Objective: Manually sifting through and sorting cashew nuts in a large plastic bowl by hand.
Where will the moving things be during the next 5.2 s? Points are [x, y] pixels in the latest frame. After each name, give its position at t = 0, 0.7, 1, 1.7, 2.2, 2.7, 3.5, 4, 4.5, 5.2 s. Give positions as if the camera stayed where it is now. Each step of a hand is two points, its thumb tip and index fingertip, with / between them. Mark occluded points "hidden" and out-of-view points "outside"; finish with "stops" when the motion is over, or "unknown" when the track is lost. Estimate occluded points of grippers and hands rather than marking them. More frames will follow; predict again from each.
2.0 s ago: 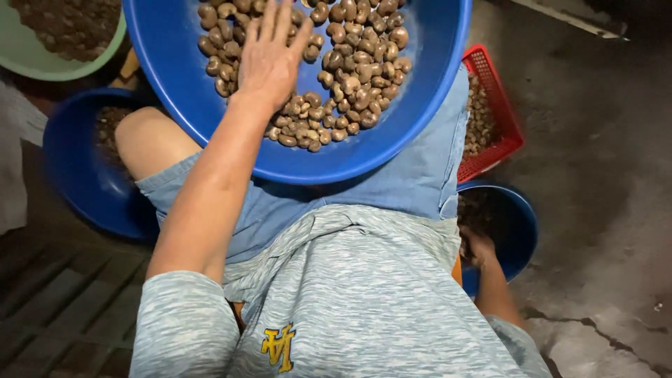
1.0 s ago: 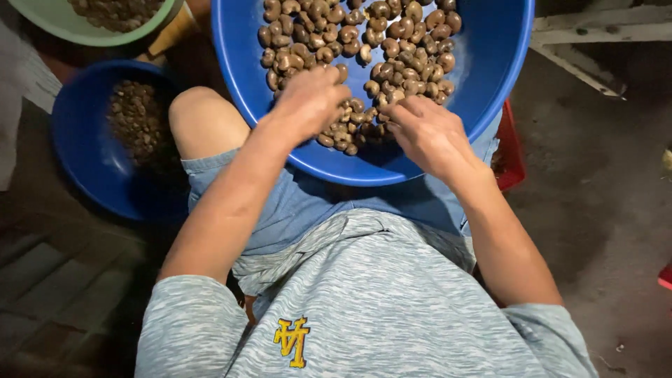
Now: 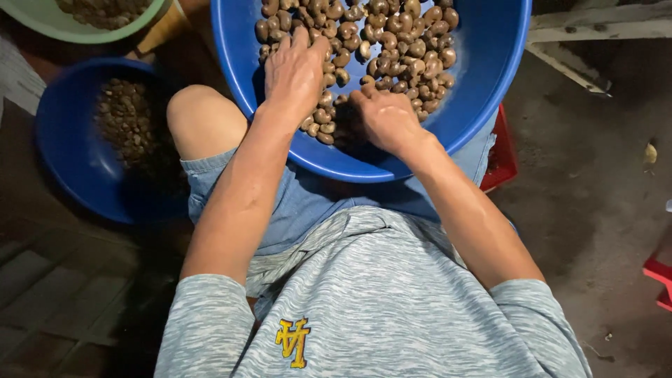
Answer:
handful of brown cashew nuts: hidden [462, 62] hidden hidden hidden hidden hidden hidden [475, 40] hidden
left hand: [309, 69]/[316, 53] [340, 107]/[349, 97] [339, 102]/[348, 96] [337, 48]/[330, 40] [361, 60]/[358, 77] [366, 24]/[363, 57] [364, 20]/[360, 56] outside [365, 63]/[363, 49] [368, 6]/[366, 3]
right hand: [369, 111]/[360, 96] [479, 67]/[473, 44] [460, 57]/[455, 64] [367, 116]/[366, 99] [378, 94]/[385, 90] [408, 119]/[414, 93] [414, 68]/[417, 55] [412, 71]/[418, 57] [491, 37]/[488, 13] [393, 76]/[406, 55]

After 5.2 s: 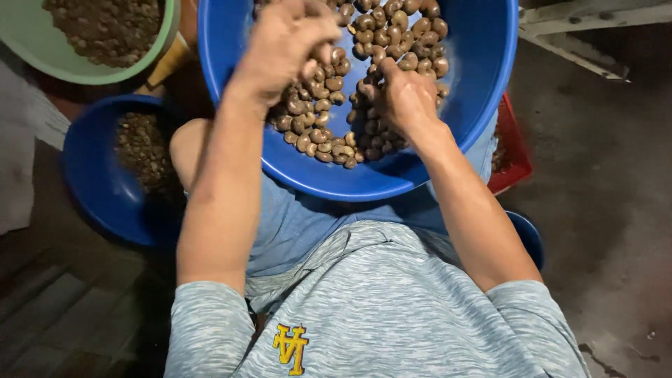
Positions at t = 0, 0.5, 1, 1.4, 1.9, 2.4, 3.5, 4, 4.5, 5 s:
handful of brown cashew nuts: hidden hidden hidden [392, 78] [370, 73] [349, 68] hidden [349, 41] hidden hidden
handful of brown cashew nuts: hidden [272, 49] [285, 42] [294, 37] [302, 33] [220, 32] [220, 41] [232, 44] [255, 45] [261, 42]
left hand: [336, 30]/[334, 27] [267, 3]/[283, 14] [319, 34]/[314, 75] [307, 56]/[311, 51] [316, 37]/[305, 34] outside/[231, 1] outside/[220, 3] outside/[235, 18] [246, 3]/outside [252, 8]/[268, 8]
right hand: [373, 89]/[384, 68] [363, 93]/[377, 77] [367, 69]/[370, 74] [387, 38]/[386, 63] [345, 74]/[346, 62] [345, 47]/[335, 48] [306, 40]/[307, 19] [350, 6]/[341, 21] [365, 17]/[361, 36] [356, 31]/[353, 1]

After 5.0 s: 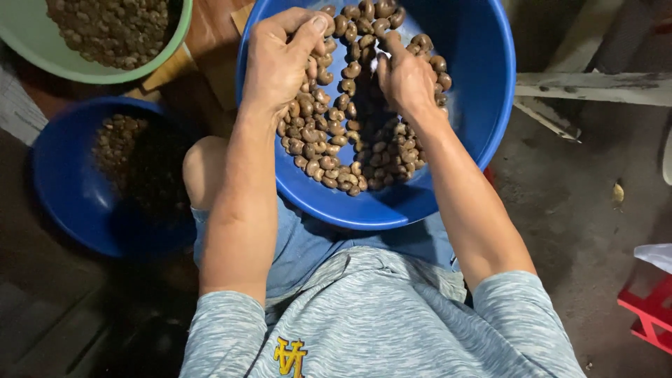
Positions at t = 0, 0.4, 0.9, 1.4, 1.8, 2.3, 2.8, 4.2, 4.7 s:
left hand: [320, 23]/[332, 26] [319, 20]/[330, 17] [294, 69]/[299, 66] [303, 81]/[318, 55] [316, 29]/[318, 9] [315, 56]/[317, 46] [348, 110]/[361, 79] [364, 123]/[374, 113] [363, 127]/[372, 115]
right hand: [387, 60]/[388, 35] [356, 63]/[349, 37] [365, 93]/[365, 77] [366, 77]/[355, 46] [344, 64]/[329, 31] [401, 137]/[397, 118] [416, 117]/[421, 83] [422, 159]/[428, 159] [432, 142]/[436, 124]

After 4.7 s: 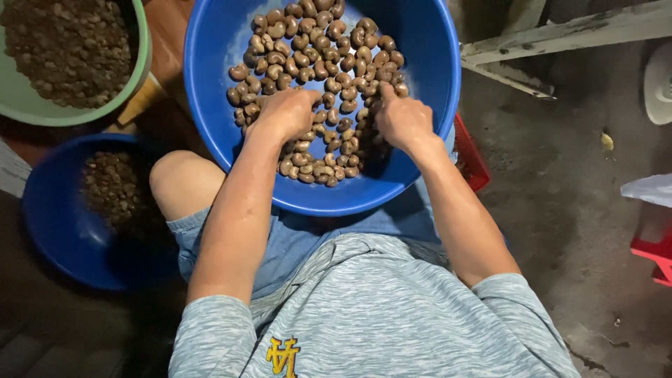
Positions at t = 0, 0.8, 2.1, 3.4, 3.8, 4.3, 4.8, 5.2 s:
left hand: [310, 112]/[318, 99] [306, 108]/[313, 93] [316, 131]/[339, 101] [423, 229]/[411, 221] [406, 239]/[399, 232] [337, 140]/[335, 136] [329, 137]/[333, 127] [293, 127]/[297, 112]
right hand: [385, 113]/[386, 94] [379, 114]/[384, 110] [438, 84]/[440, 63] [386, 181]/[371, 200] [376, 186]/[374, 209] [462, 203]/[447, 210] [453, 242]/[469, 233] [425, 138]/[420, 115]

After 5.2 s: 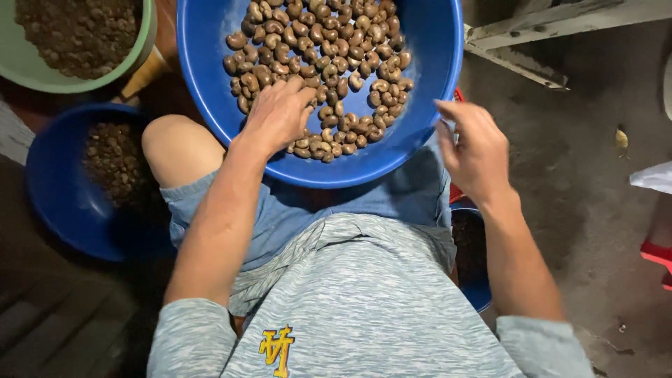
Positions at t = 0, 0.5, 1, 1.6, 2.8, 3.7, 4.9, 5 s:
left hand: [303, 112]/[309, 96] [310, 105]/[315, 99] [307, 104]/[310, 98] [313, 102]/[313, 100] [326, 149]/[328, 130] [295, 113]/[300, 105] [318, 126]/[305, 129] [308, 136]/[315, 135]
right hand: [442, 128]/[439, 103] [410, 78]/[405, 73] [381, 93]/[390, 82] [394, 96]/[397, 99] [360, 97]/[348, 97] [340, 136]/[337, 121] [343, 131]/[346, 120] [361, 123]/[361, 111]

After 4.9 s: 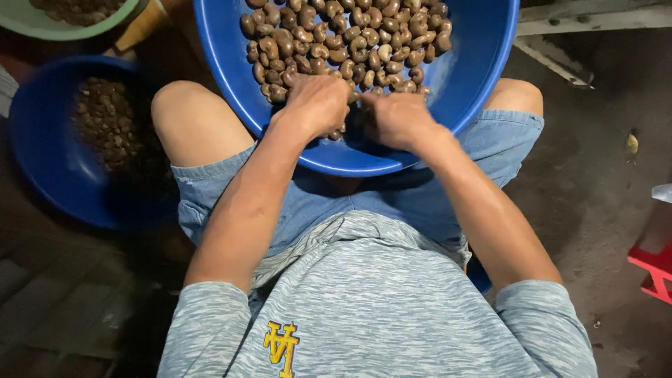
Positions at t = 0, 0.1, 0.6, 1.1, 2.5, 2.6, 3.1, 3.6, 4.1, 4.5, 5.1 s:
handful of brown cashew nuts: hidden [381, 101] [433, 96] hidden [413, 108] [436, 95] [464, 89] [463, 102] [421, 108] [390, 112] [347, 118]
handful of brown cashew nuts: hidden hidden hidden hidden hidden hidden hidden [345, 107] [323, 72] [318, 67] [335, 72]
left hand: [342, 110]/[329, 111] [331, 119]/[337, 118] [336, 131]/[330, 129] [348, 118]/[338, 116] [310, 104]/[317, 95] [305, 111]/[313, 114] [334, 124]/[332, 118] [341, 123]/[341, 122] [318, 35]/[348, 50] [320, 25]/[336, 43] [344, 39]/[347, 41]
right hand: [368, 119]/[372, 106] [390, 112]/[391, 99] [426, 56]/[428, 76] [384, 122]/[384, 116] [397, 91]/[393, 79] [432, 82]/[420, 66] [474, 42]/[462, 50] [465, 62]/[456, 84] [349, 125]/[343, 109] [334, 132]/[349, 125] [352, 100]/[329, 106]

